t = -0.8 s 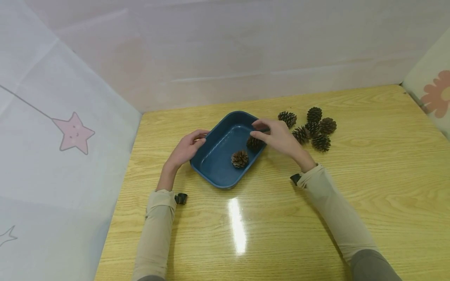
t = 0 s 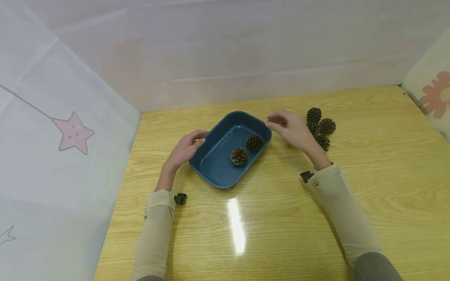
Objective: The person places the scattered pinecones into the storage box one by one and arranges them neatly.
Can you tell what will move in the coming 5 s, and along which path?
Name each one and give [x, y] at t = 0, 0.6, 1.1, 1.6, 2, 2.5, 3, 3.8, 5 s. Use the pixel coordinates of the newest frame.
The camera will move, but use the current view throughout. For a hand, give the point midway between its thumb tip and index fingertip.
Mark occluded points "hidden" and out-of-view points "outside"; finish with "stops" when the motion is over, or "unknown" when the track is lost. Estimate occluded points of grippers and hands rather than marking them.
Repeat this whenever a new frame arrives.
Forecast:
right hand: [261, 121] [281, 122] [285, 121] [287, 125] [285, 131] [285, 138] [283, 143] [281, 137] [282, 130]

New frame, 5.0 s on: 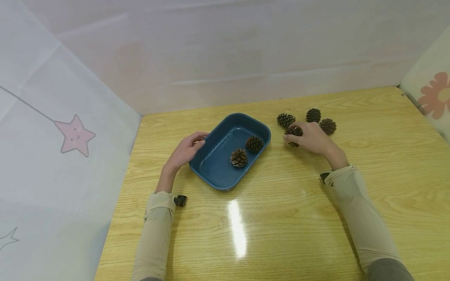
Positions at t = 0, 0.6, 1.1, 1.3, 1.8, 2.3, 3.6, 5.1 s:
brown pinecone: [294, 136] [294, 134] [295, 132] [295, 131] [295, 130] [295, 129] [294, 127] [294, 120]
right hand: [281, 132] [281, 127] [282, 126] [282, 126] [282, 125] [282, 123] [281, 121] [284, 114]

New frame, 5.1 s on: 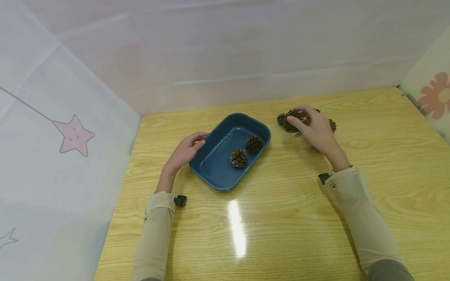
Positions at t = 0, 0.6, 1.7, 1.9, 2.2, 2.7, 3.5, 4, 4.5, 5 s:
brown pinecone: [295, 120] [294, 117] [295, 114] [293, 114] [291, 115] [288, 116] [281, 120] [275, 118] [266, 120] [257, 122]
right hand: [284, 114] [283, 115] [285, 112] [283, 113] [282, 113] [281, 113] [276, 116] [270, 114] [260, 118] [249, 121]

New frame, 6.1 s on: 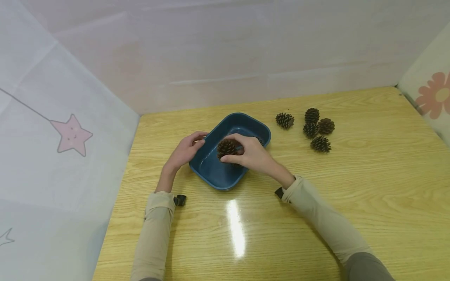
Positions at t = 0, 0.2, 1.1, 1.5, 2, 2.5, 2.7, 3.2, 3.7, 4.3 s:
brown pinecone: [227, 149] [228, 153] [225, 165] [224, 170] [225, 173] stops
right hand: [216, 150] [215, 153] [212, 167] [213, 171] [214, 168] [237, 138] [249, 128] [273, 116] [286, 112] [296, 112]

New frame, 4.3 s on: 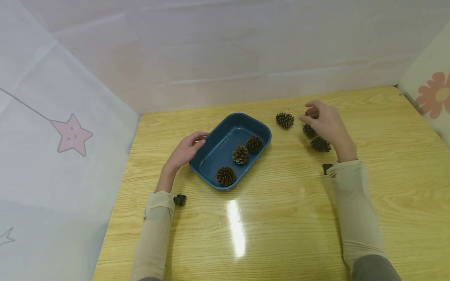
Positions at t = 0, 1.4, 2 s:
right hand: [296, 112] [293, 130] [292, 126]

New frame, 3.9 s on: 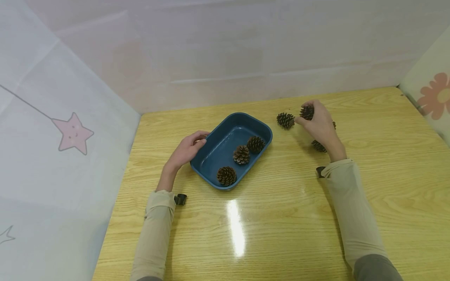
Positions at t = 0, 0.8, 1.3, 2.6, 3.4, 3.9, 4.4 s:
brown pinecone: [307, 112] [307, 110] [304, 110] [294, 107] [286, 108] [281, 109] [272, 113]
right hand: [294, 112] [294, 112] [289, 110] [282, 106] [275, 105] [270, 107] [261, 110]

